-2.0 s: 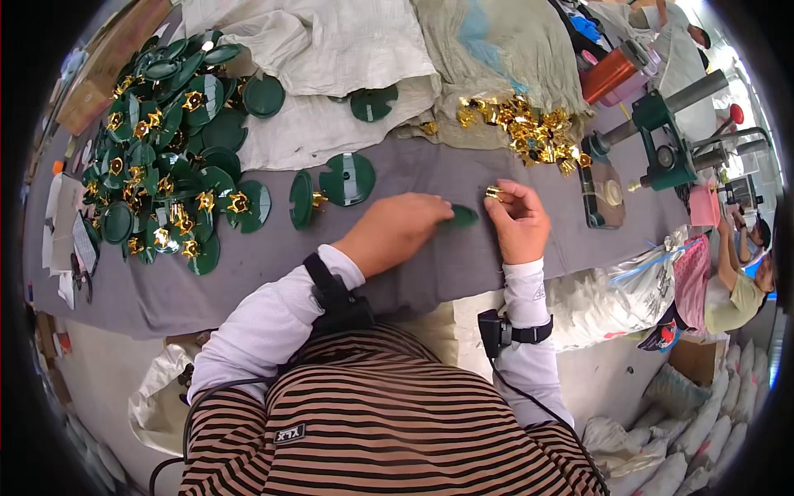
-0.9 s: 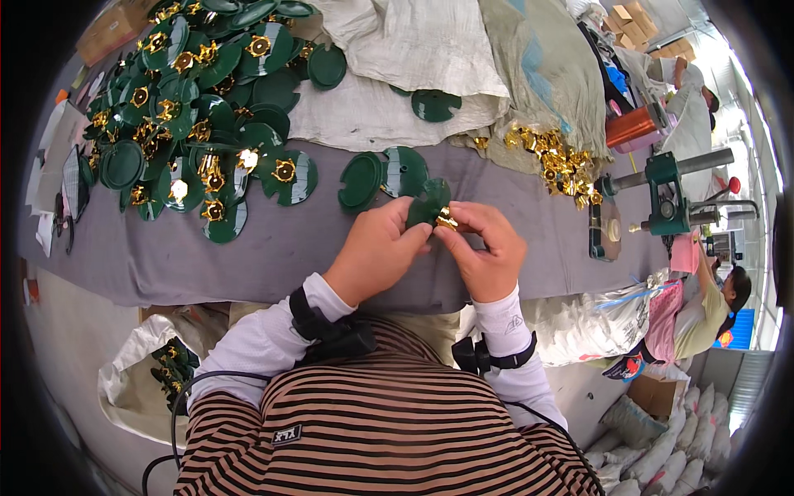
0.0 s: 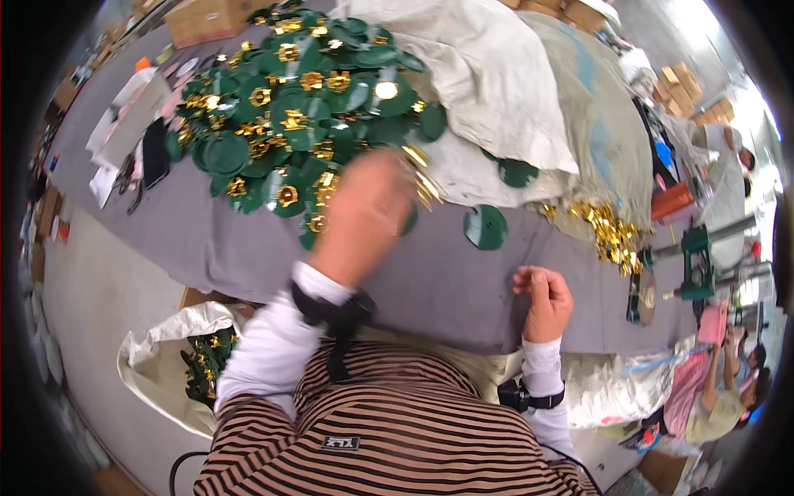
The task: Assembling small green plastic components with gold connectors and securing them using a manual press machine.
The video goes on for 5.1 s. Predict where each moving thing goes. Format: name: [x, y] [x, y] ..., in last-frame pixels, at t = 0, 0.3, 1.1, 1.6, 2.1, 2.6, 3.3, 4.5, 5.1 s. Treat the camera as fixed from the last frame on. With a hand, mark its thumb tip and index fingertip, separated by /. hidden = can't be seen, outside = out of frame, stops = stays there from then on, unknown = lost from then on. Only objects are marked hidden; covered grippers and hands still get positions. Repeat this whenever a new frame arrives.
green plastic disc: [274, 115] [218, 89] hidden hidden hidden hidden hidden hidden hidden
green plastic disc: [485, 227] [485, 227] [485, 227] [480, 216] [480, 237] [470, 244] [280, 196] [287, 211] [287, 211]
gold connector: hidden hidden [551, 245] [548, 245] [495, 253] [485, 256] [279, 204] [283, 222] [283, 222]
green plastic disc: hidden hidden hidden hidden hidden hidden hidden [507, 243] [526, 247]
left hand: [403, 190]/[404, 172] [234, 89]/[217, 76] [331, 141]/[314, 114] [473, 232]/[482, 193] [474, 256]/[472, 240] [468, 266]/[466, 251] [256, 191]/[262, 168] [227, 201]/[222, 183] [513, 222]/[522, 182]
right hand: [536, 271]/[527, 270] [539, 245]/[542, 240] [551, 247]/[557, 236] [549, 250]/[553, 236] [491, 268]/[500, 256] [485, 269]/[487, 259] [512, 180]/[515, 163] [497, 250]/[509, 216] [592, 258]/[597, 249]

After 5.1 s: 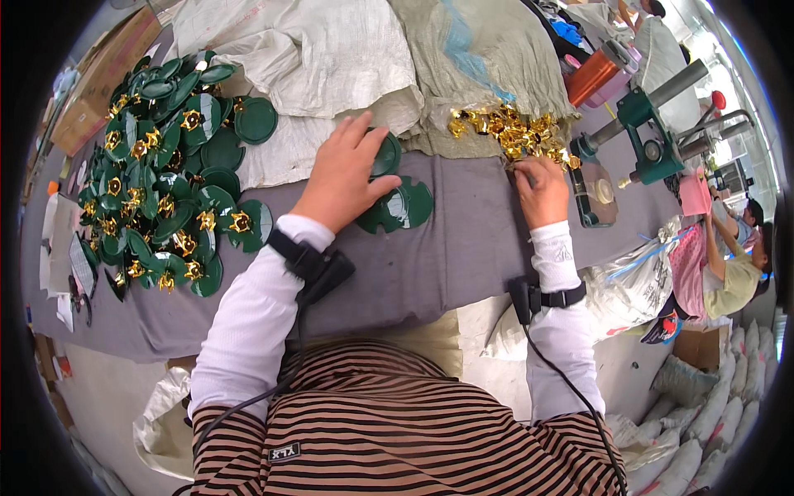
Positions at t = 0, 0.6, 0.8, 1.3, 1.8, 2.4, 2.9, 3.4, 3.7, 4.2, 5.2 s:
green plastic disc: [383, 154] [353, 196] [359, 195] [354, 215] [335, 248] hidden hidden hidden hidden hidden hidden
green plastic disc: hidden [359, 170] [356, 178] [356, 178] [356, 178] [356, 178] [373, 181] [345, 168] [345, 207] [196, 196] [197, 185]
green plastic disc: [376, 213] [376, 213] [376, 213] [376, 213] [376, 213] [376, 213] [376, 213] [376, 213] [376, 213] [376, 213] [396, 233]
gold connector: [512, 166] [501, 183] [501, 196] [374, 232] [358, 248] hidden hidden hidden hidden hidden hidden
gold connector: hidden [470, 171] [470, 171] [470, 171] [470, 171] [493, 179] [481, 227] [408, 219] [361, 218] [198, 208] hidden
left hand: [391, 175]/[382, 128] [348, 227]/[340, 177] [349, 225]/[337, 194] [349, 236]/[347, 229] [334, 261]/[336, 245] [224, 173]/[208, 140] [367, 192]/[367, 151] [341, 191]/[339, 170] [331, 225]/[338, 207] [162, 208]/[159, 180] [390, 244]/[382, 203]
right hand: [517, 176]/[520, 164] [500, 190]/[510, 191] [500, 203]/[510, 203] [377, 244]/[375, 219] [357, 260]/[358, 241] [484, 181]/[488, 169] [478, 235]/[484, 215] [409, 232]/[415, 206] [368, 232]/[363, 210] [433, 186]/[438, 174] [420, 249]/[426, 228]

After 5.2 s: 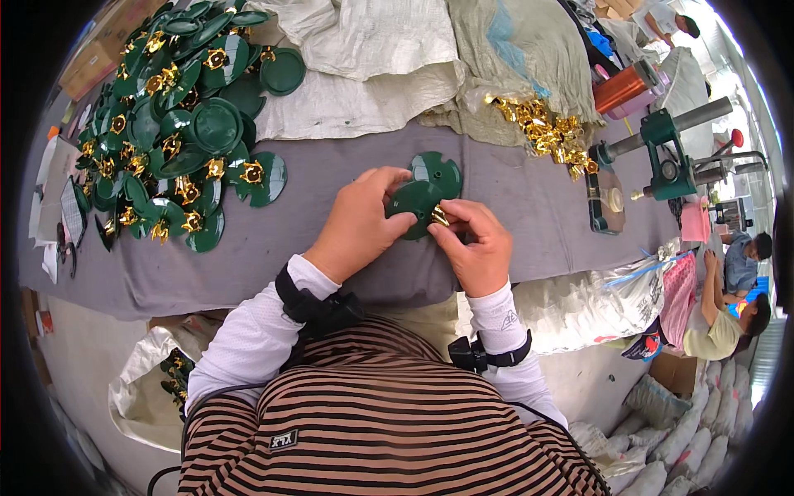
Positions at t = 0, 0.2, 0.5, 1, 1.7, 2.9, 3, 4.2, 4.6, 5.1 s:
green manual press machine: [664, 156] [664, 156] [664, 156] [664, 156] [664, 156] [664, 156] [664, 156] [656, 166] [671, 209] [645, 209]
green plastic disc: [413, 207] [403, 205] [397, 205] [368, 216] hidden hidden hidden hidden hidden hidden
green plastic disc: [437, 174] [437, 174] [437, 174] [437, 174] [440, 176] [378, 177] [363, 171] hidden hidden hidden
gold connector: [439, 216] [425, 216] [422, 219] [392, 220] hidden hidden hidden hidden hidden hidden
gold connector: hidden hidden hidden hidden [497, 112] [396, 188] [382, 186] hidden hidden hidden
left hand: [406, 219]/[402, 175] [404, 214]/[396, 185] [399, 223]/[390, 197] [372, 235]/[374, 205] [415, 197]/[429, 157] [383, 199]/[380, 163] [367, 193]/[363, 155] [600, 122]/[609, 113] [603, 181]/[613, 158] [573, 191]/[568, 152]
right hand: [436, 227]/[445, 206] [426, 226]/[431, 204] [415, 235]/[421, 214] [399, 225]/[402, 210] [495, 127]/[499, 121] [398, 205]/[409, 179] [386, 211]/[396, 181] [571, 201]/[619, 195] [558, 268]/[606, 230] [516, 300]/[564, 239]

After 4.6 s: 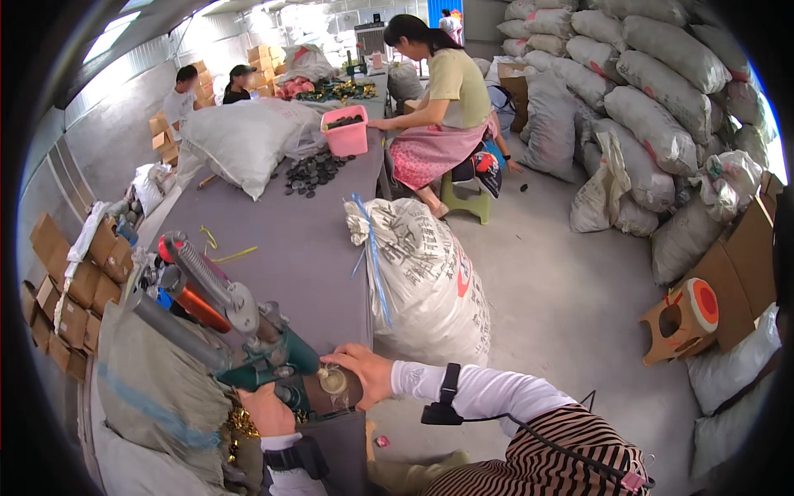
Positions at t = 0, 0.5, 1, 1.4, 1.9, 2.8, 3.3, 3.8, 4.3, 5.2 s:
green manual press machine: [270, 353] [259, 488] outside outside stops
left hand: [275, 373]/[255, 354] [274, 462]/[250, 451] outside outside outside outside outside outside outside outside
right hand: [362, 405]/[325, 355] [376, 468]/[320, 439] outside outside outside unknown

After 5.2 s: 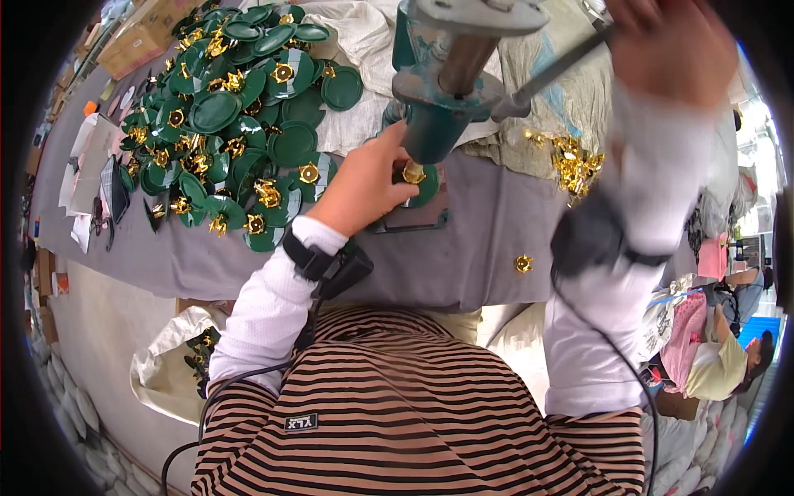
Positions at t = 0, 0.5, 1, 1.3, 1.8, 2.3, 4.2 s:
green disc with gold connector: [325, 239] [325, 239] [325, 239] [308, 278] [345, 267] hidden hidden
green disc with gold connector: [417, 180] [410, 182] [317, 185] [327, 239] [350, 243] hidden hidden
green disc with gold connector: hidden hidden hidden [267, 192] [267, 192] [267, 192] [424, 175]
left hand: [411, 192]/[404, 128] [413, 191]/[399, 155] [321, 186]/[309, 142] [329, 255]/[324, 221] [344, 248]/[341, 230] [193, 325]/[181, 313] [432, 191]/[411, 151]

